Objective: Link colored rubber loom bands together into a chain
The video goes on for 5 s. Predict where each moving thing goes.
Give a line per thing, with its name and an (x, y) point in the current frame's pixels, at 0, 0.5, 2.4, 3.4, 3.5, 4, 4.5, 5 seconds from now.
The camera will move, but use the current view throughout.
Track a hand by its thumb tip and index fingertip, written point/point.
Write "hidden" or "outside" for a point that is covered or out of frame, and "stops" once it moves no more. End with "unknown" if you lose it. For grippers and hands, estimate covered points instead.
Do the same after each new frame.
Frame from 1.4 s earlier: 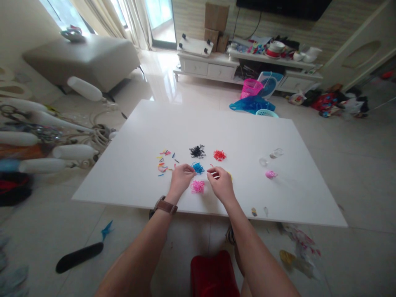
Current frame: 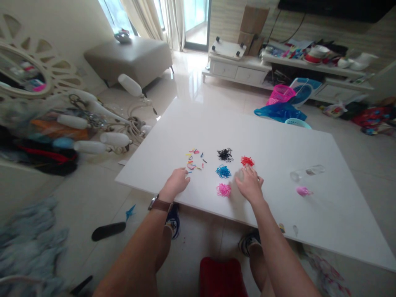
red rubber band: hidden hidden hidden (236, 179) (240, 176) (248, 167) hidden hidden
left hand: (189, 177)/(189, 175) (196, 182)/(195, 178) (201, 182)/(202, 180) (226, 184)/(227, 183) (225, 183)/(226, 183) (226, 181)/(228, 181) (228, 185)/(227, 185) (221, 185)/(222, 182)
right hand: (238, 176)/(240, 169) (232, 184)/(230, 180) (230, 192)/(227, 187) (241, 182)/(237, 183) (245, 180)/(243, 181) (250, 169)/(249, 167) (228, 182)/(224, 181) (232, 178)/(231, 177)

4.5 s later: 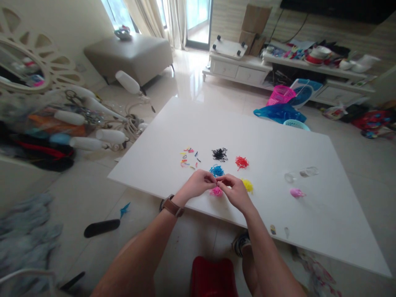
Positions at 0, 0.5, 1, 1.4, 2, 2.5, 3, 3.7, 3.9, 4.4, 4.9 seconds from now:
red rubber band: (217, 180) (221, 176) (227, 163) hidden hidden hidden hidden hidden hidden hidden hidden
left hand: (218, 185)/(217, 186) (212, 185)/(213, 182) (208, 182)/(211, 181) (214, 186)/(216, 181) (212, 181)/(216, 178) (211, 175)/(215, 173) (204, 175)/(201, 168) (191, 180)/(190, 173) stops
right hand: (218, 182)/(215, 181) (224, 178)/(223, 177) (227, 164)/(226, 163) (216, 184)/(213, 182) (224, 183)/(221, 180) (234, 186)/(233, 177) (231, 188)/(227, 183) (221, 189)/(219, 189) (219, 189)/(216, 189) (219, 191)/(217, 192) (220, 192)/(219, 194)

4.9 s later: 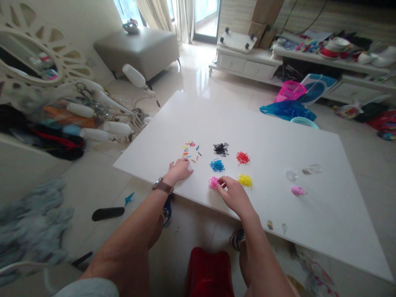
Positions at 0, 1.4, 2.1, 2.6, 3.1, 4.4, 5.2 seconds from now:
left hand: (192, 170)/(190, 168) (196, 174)/(194, 175) (220, 181)/(220, 180) (219, 179)/(221, 176) (222, 180)/(221, 178) (211, 173)/(210, 175) (218, 174)/(217, 176)
right hand: (218, 184)/(217, 186) (216, 186)/(215, 188) (221, 180)/(218, 180) (224, 180)/(222, 183) (225, 179)/(222, 182) (231, 177)/(230, 181) (222, 174)/(220, 176)

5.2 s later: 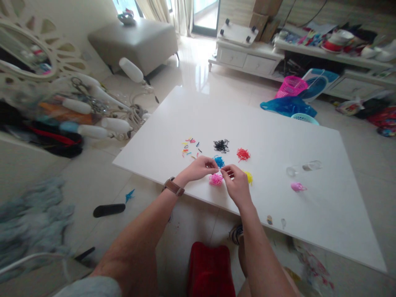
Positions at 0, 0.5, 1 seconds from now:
right hand: (223, 171)/(221, 173) (233, 172)/(232, 176) (233, 173)/(231, 175)

